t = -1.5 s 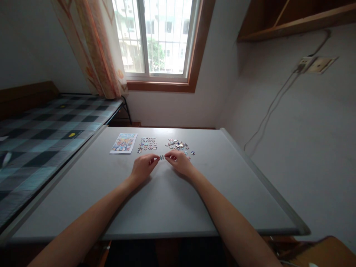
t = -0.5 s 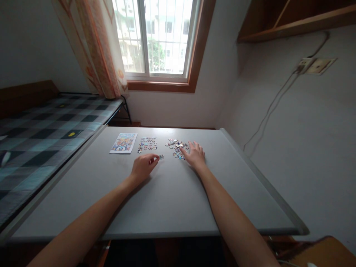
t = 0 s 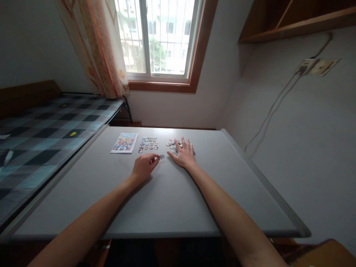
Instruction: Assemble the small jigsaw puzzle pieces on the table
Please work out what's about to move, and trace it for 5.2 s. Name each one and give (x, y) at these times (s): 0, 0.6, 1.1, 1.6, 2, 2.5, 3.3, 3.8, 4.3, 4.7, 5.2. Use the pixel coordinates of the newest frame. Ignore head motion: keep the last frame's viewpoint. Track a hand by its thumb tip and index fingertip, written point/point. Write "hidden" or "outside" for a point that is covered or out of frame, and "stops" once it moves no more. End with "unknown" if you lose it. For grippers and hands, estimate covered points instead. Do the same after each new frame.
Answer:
light blue puzzle piece: (162, 156) (162, 156) (162, 156) (162, 156) (162, 156) (159, 152) (188, 146) (187, 143) (186, 140) stops
pile of loose puzzle pieces: (177, 147) (176, 145) (174, 144) (168, 142) (168, 143) stops
left hand: (159, 159)/(159, 159) (158, 157)/(159, 158) (158, 157)/(159, 157) (158, 156)/(159, 157) (157, 156)/(158, 156) (156, 155)/(156, 155) (156, 156)/(156, 156) (157, 157)/(157, 159) (157, 157)/(157, 158) (159, 161)/(161, 161) (161, 166)/(163, 162)
right hand: (168, 152)/(175, 140) (169, 145)/(175, 136) (169, 147)/(179, 138) (162, 143)/(169, 136) (171, 138)/(171, 138) (160, 151)/(157, 149) (192, 145)/(188, 144) (180, 145)/(185, 142) (178, 143)/(183, 138) (181, 145)/(184, 143) (181, 152)/(182, 147)

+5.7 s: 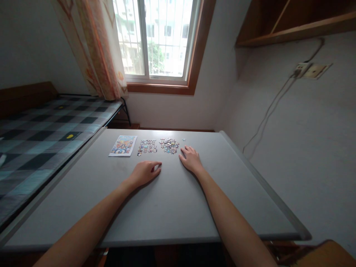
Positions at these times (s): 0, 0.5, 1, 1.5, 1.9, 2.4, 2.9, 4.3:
right hand: (180, 155)/(181, 149) (180, 155)/(181, 149) (180, 155)/(180, 149) (180, 155)/(180, 149) (180, 155)/(180, 149) (175, 157)/(174, 149) (176, 157)/(175, 150) (173, 160)/(171, 154)

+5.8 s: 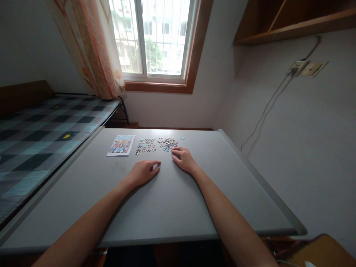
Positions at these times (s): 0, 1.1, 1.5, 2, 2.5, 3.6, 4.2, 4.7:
right hand: (173, 156)/(170, 153) (180, 151)/(177, 150) (177, 154)/(175, 155) stops

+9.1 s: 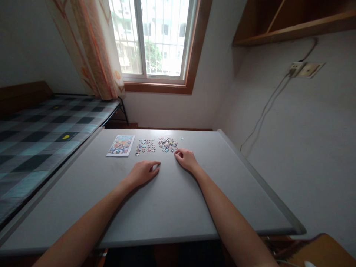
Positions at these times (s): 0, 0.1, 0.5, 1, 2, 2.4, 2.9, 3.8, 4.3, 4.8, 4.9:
multicolored puzzle piece: hidden hidden hidden hidden (169, 144) (164, 159) (163, 163) (162, 161) stops
right hand: (177, 155)/(175, 155) (177, 155)/(175, 155) (177, 155)/(175, 156) (171, 146)/(173, 145) (168, 142)/(170, 146) (164, 156)/(166, 158) (162, 160)/(164, 162) (162, 161)/(163, 164) stops

